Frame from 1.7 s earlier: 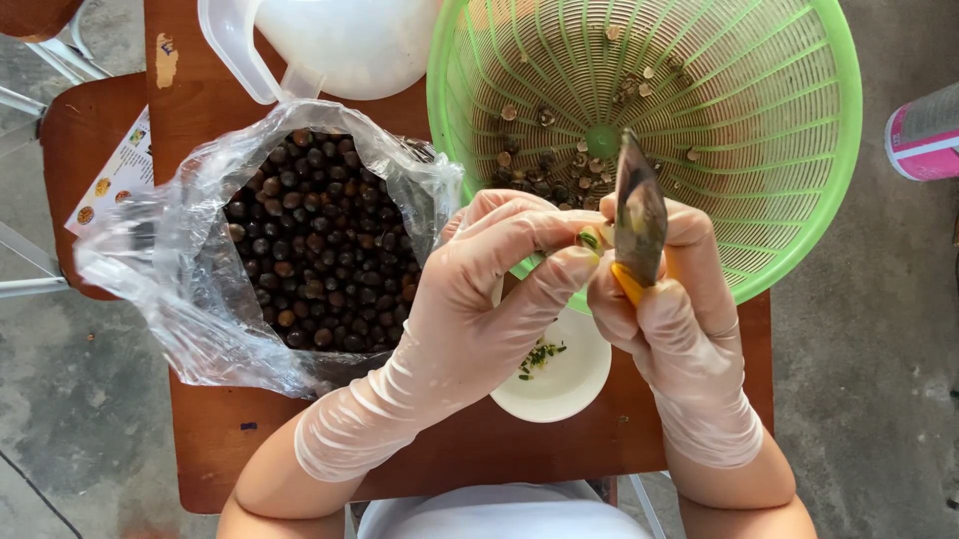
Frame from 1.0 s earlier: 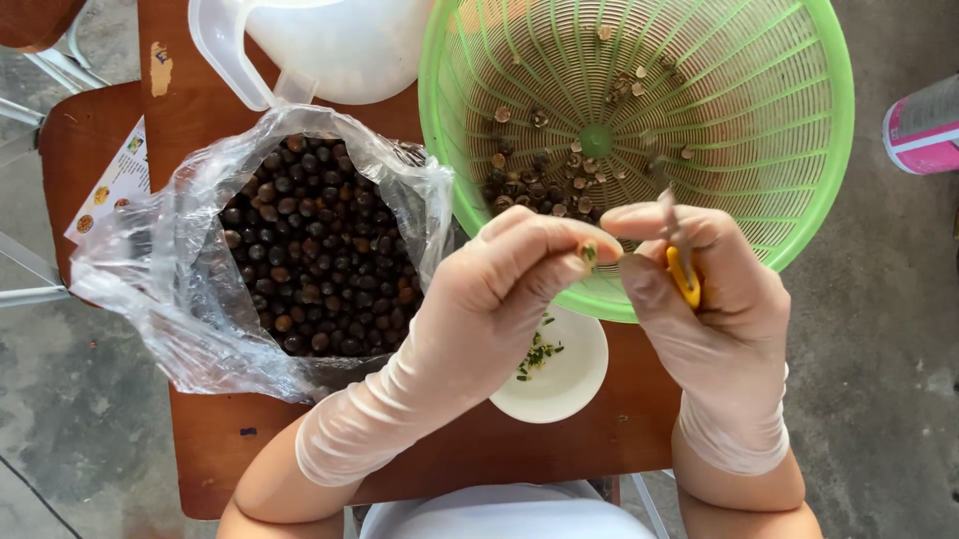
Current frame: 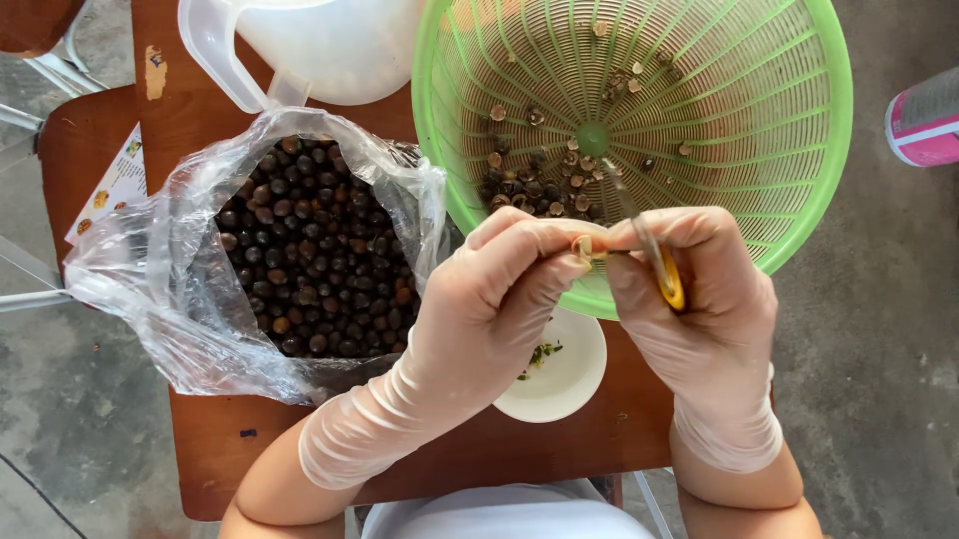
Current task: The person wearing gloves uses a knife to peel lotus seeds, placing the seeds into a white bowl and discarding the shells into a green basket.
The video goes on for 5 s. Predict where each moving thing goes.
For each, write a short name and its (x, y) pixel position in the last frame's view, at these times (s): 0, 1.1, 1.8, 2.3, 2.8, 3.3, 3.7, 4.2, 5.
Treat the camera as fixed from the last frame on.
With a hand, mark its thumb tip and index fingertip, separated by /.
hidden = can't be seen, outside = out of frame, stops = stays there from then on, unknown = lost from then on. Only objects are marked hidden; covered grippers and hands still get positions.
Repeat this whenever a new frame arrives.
knife with yellow handle: (653, 252) (652, 298) (621, 181) (600, 186) (596, 183) (591, 186) (607, 188) (690, 254) (610, 270)
lotus seed: (583, 249) (465, 158) hidden hidden hidden hidden hidden hidden hidden
lotus seed: hidden hidden hidden hidden hidden hidden (325, 177) (600, 208) (602, 233)
left hand: (581, 265)/(597, 241) (475, 175)/(511, 162) unknown
right hand: (613, 259)/(640, 238) (611, 324)/(616, 301) (605, 227)/(594, 156) (588, 227)/(584, 157) (587, 230)/(582, 167) (584, 231)/(575, 169) (601, 240)/(592, 162) (701, 329)/(695, 197) (634, 322)/(636, 219)

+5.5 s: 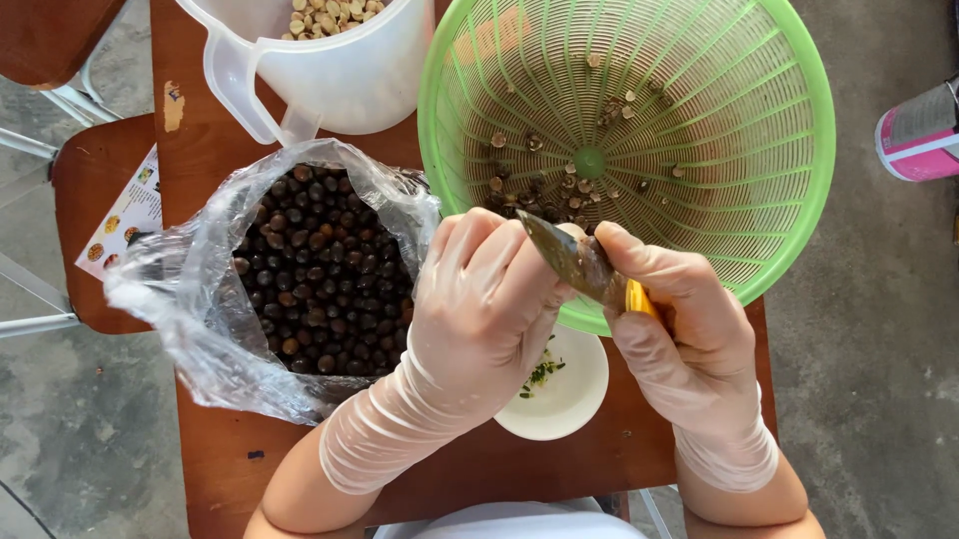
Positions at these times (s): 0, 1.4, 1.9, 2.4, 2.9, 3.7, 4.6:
knife with yellow handle: (602, 279) (627, 269) (621, 269) (607, 256) (623, 255) (623, 253) (618, 248)
lotus seed: (587, 244) (600, 263) (599, 264) (590, 250) (598, 261) (600, 245) (594, 249)
left hand: (556, 286)/(571, 236) (616, 302)/(580, 265) (602, 285)/(581, 268) (605, 273)/(563, 243) (614, 288)/(593, 247) (606, 275)/(590, 230) (603, 280)/(587, 246)
right hand: (630, 324)/(622, 251) (651, 315)/(641, 258) (668, 315)/(633, 256) (654, 313)/(638, 244) (671, 306)/(640, 261) (659, 303)/(634, 250) (671, 294)/(630, 245)

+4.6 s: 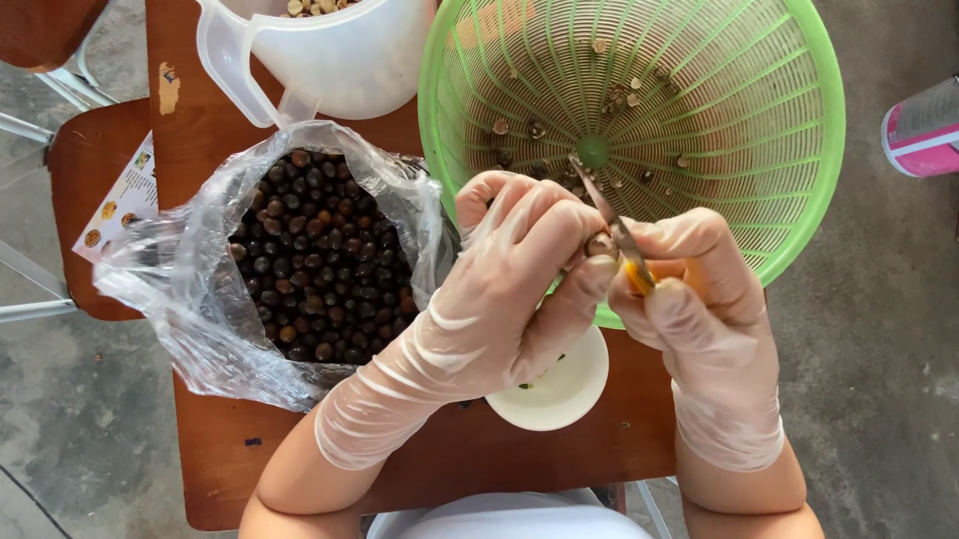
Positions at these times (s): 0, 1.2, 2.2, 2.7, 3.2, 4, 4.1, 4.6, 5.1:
knife with yellow handle: (625, 244) (627, 261) (675, 212) (594, 244) (595, 244) (609, 272) (610, 271) (612, 287) (705, 234)
lotus seed: (601, 246) (602, 250) (593, 227) (581, 225) (598, 238) (602, 242) (600, 245) (604, 257) (605, 248)
left hand: (610, 276)/(595, 242) (617, 286)/(583, 243) (604, 244)/(612, 180) (586, 256)/(593, 193) (593, 267)/(603, 218) (599, 275)/(593, 223) (605, 280)/(595, 230) (613, 290)/(603, 262) (610, 271)/(621, 231)
right hand: (679, 291)/(638, 241) (675, 294)/(643, 244) (697, 263)/(649, 194) (636, 298)/(622, 216) (634, 289)/(625, 240) (651, 316)/(637, 256) (656, 316)/(641, 259) (653, 332)/(650, 269) (731, 287)/(679, 230)

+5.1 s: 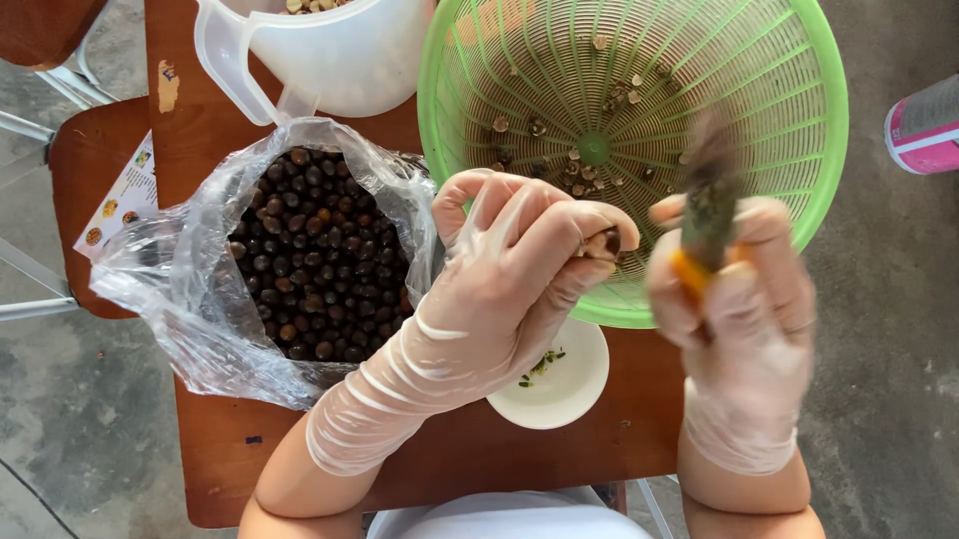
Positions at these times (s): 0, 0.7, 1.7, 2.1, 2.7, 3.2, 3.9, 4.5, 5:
knife with yellow handle: (704, 228) (602, 258) (600, 252) (605, 234) (631, 239) (630, 228) (625, 224) (650, 190) (607, 236)
lotus seed: (602, 243) (594, 225) (602, 231) (611, 237) (606, 221) (605, 222) (598, 234) (588, 225) (587, 228)
left hand: (608, 266)/(619, 225) (582, 264)/(585, 220) (599, 264)/(597, 210) (608, 253)/(586, 238) (602, 249)/(593, 226) (598, 246)/(595, 224) (604, 253)/(586, 228) (594, 248)/(596, 207) (587, 261)/(579, 238)
right hand: (730, 281)/(678, 224) (618, 293)/(620, 219) (634, 300)/(629, 226) (650, 281)/(630, 228) (673, 293)/(627, 212) (680, 279)/(628, 199) (659, 280)/(645, 198) (689, 257)/(677, 188) (657, 302)/(623, 215)

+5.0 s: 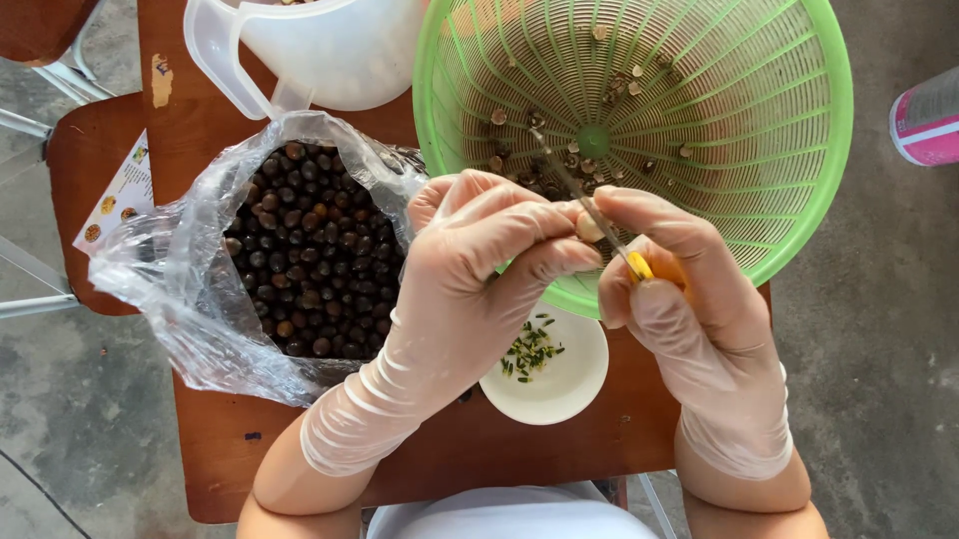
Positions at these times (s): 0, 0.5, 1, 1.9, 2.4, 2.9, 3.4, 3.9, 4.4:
knife with yellow handle: (610, 234) (608, 243) (603, 252) (597, 243) (594, 253) (598, 263) (618, 260) (670, 245) (698, 235)
lotus seed: (589, 226) (592, 229) (591, 237) (591, 236) (587, 242) (585, 252) (593, 263) (610, 280) (630, 266)
left hand: (590, 259)/(581, 236) (589, 252)/(578, 230) (583, 264)/(574, 229) (588, 264)/(571, 244) (578, 279)/(576, 238) (571, 294)/(582, 250) (576, 284)/(576, 278) (588, 310)/(594, 308) (601, 272)/(617, 298)
right hand: (661, 301)/(626, 212) (667, 305)/(615, 204) (657, 318)/(609, 214) (646, 302)/(616, 215) (649, 295)/(615, 227) (658, 295)/(602, 236) (676, 307)/(608, 232) (636, 271)/(626, 245) (663, 263)/(639, 244)

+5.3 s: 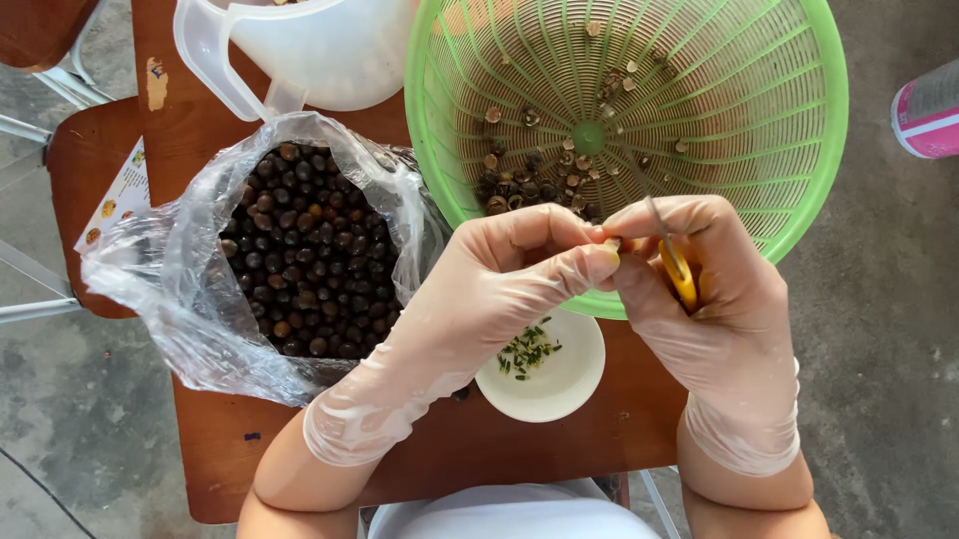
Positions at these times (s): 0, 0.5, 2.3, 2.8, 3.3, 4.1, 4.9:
knife with yellow handle: (664, 240) (674, 264) (645, 198) (569, 242) (589, 268) (574, 214) (575, 222)
lotus seed: (611, 247) (607, 287) hidden hidden hidden hidden hidden
lotus seed: hidden hidden hidden hidden (355, 222) (571, 189) (573, 198)
left hand: (595, 258)/(607, 263) (583, 293)/(602, 284) unknown
right hand: (611, 260)/(631, 227) (633, 296)/(618, 266) (630, 253)/(601, 201) (581, 295)/(542, 250) (608, 322)/(576, 238) (599, 268)/(593, 176) (619, 270)/(597, 200)

